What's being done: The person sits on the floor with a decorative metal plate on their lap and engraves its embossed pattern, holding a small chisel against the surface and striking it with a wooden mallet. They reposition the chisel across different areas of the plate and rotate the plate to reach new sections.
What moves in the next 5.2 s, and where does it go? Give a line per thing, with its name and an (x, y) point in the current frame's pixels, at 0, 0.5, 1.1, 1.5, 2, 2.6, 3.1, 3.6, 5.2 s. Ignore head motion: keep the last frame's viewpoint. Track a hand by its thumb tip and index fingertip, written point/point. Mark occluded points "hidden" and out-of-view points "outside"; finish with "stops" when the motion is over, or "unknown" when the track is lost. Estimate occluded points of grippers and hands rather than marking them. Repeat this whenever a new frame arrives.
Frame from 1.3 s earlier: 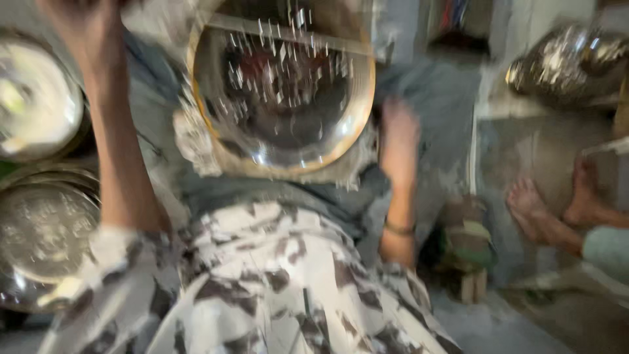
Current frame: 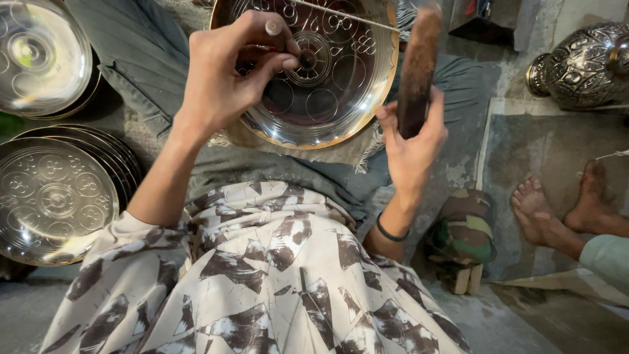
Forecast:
dark wooden mallet: (419, 71) (481, 64) (460, 80) (454, 107) (482, 31) (472, 30) (464, 30) hidden (492, 118)
small metal chisel: (274, 34) (291, 38) (299, 16) (323, 18) (321, 16) (323, 20) (339, 24) (345, 41) hidden
left hand: (288, 52)/(276, 35) (305, 76)/(302, 46) (313, 50)/(309, 18) (331, 29)/(328, 12) (323, 26)/(320, 5) (317, 32)/(324, 14) (314, 47)/(332, 26) (314, 61)/(338, 40) (326, 34)/(324, 22)
right hand: (377, 107)/(411, 88) (432, 78)/(470, 55) (429, 100)/(428, 83) (430, 99)/(452, 86) (465, 29)/(503, 13) (440, 34)/(454, 26) (445, 47)/(465, 25) unknown

